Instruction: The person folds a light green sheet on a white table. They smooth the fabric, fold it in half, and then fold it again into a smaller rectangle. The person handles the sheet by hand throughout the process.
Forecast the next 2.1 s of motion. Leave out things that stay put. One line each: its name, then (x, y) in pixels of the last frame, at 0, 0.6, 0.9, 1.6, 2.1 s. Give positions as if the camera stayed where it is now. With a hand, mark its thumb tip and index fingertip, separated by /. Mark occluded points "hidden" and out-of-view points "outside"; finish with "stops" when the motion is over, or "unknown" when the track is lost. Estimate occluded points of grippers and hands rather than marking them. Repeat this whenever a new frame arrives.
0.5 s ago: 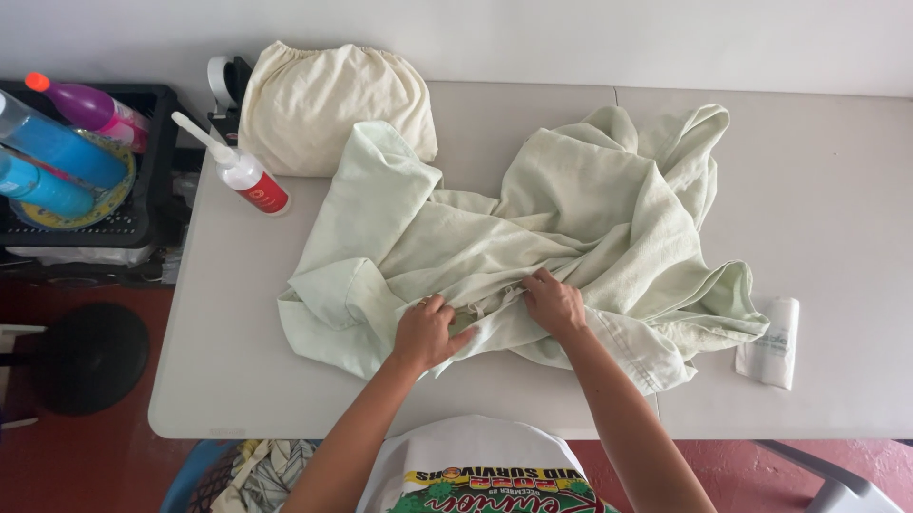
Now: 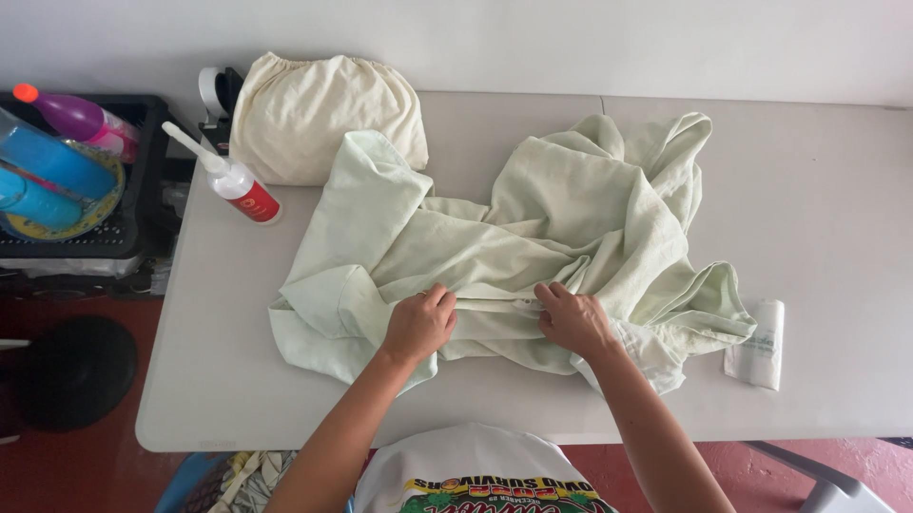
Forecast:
left hand: (449, 312)/(442, 312) (437, 302)/(431, 306) (438, 300)/(429, 303) (441, 307)/(431, 312) (430, 300)/(432, 293)
right hand: (549, 316)/(541, 299) (533, 307)/(536, 295) (534, 304)/(534, 296) (525, 298)/(529, 289) (552, 290)/(551, 292)

